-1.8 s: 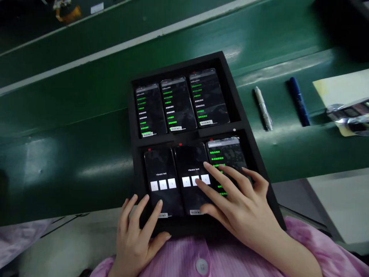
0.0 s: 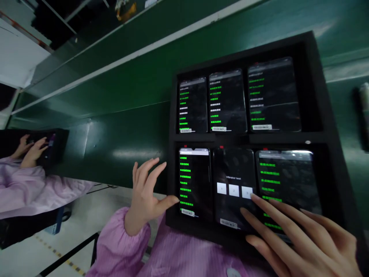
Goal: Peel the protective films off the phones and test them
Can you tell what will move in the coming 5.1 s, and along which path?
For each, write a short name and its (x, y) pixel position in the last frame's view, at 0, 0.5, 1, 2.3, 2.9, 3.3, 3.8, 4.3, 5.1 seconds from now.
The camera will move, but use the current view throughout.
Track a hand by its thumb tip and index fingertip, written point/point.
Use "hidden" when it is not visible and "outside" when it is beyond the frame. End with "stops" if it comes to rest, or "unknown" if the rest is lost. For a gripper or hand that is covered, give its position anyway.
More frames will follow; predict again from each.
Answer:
left hand: (177, 194)/(165, 163) (180, 101)/(185, 100) (178, 128)/(182, 119) (186, 130)/(186, 121) (185, 131)/(185, 121) (188, 118)/(182, 110) (222, 84)/(220, 92) (213, 124)/(213, 116) (214, 127)/(214, 119)

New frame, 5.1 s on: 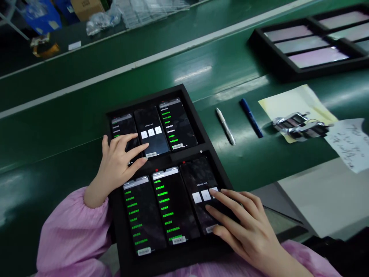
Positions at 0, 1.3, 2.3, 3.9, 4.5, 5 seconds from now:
left hand: (144, 156)/(147, 146) (144, 158)/(148, 146) (119, 172)/(118, 157) unknown
right hand: (214, 220)/(207, 208) (189, 124)/(180, 127) (188, 132)/(185, 137) (199, 257)/(193, 220) (184, 223)/(180, 197) (211, 213)/(204, 193)

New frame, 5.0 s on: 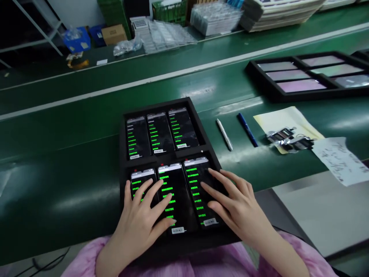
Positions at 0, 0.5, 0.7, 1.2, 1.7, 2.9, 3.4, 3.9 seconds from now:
left hand: (171, 215)/(171, 198) (166, 224)/(170, 209) (149, 222)/(150, 205) (133, 223)/(128, 201) (138, 215)/(131, 193) (131, 164)/(127, 148) (133, 167)/(127, 149) (136, 168)/(132, 152)
right hand: (209, 204)/(204, 187) (216, 212)/(208, 192) (215, 192)/(209, 177) (190, 209)/(183, 195) (213, 196)/(195, 184) (190, 142)/(189, 133) (169, 149)/(166, 145) (188, 145)/(181, 141)

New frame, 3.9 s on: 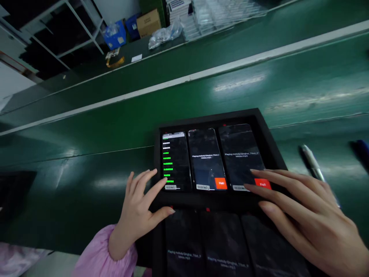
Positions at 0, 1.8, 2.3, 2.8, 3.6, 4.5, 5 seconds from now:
right hand: (260, 198)/(246, 187) (217, 128)/(226, 130) (216, 130)/(225, 130) (224, 120)/(226, 123) outside (262, 200)/(244, 187) (217, 199)/(213, 189)

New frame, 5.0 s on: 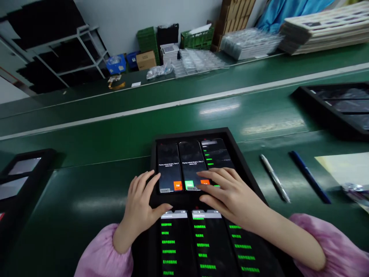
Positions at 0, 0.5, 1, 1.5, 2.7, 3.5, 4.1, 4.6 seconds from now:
left hand: (169, 202)/(159, 174) (170, 202)/(156, 178) (170, 205)/(160, 188) (167, 226)/(164, 194) (164, 253)/(163, 230) (146, 209)/(149, 195) (179, 156)/(176, 152) (169, 161)/(170, 153)
right hand: (202, 193)/(200, 188) (231, 176)/(221, 172) (230, 174)/(220, 171) (252, 219)/(235, 212) (244, 249)/(232, 227) (200, 251)/(198, 229) (208, 146)/(204, 141) (216, 143)/(207, 143)

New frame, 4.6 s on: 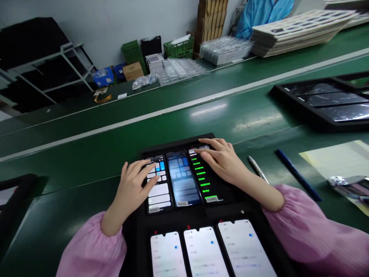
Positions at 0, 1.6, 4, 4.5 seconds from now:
black foam tray holding six phones: (195, 216) (195, 216) (191, 209) (189, 198)
left hand: (155, 176)/(156, 166) (172, 174)/(172, 164) (143, 241)/(140, 229) (155, 209)/(158, 199)
right hand: (201, 152)/(193, 151) (200, 154)/(194, 157) (260, 233)/(248, 208) (216, 202)/(213, 201)

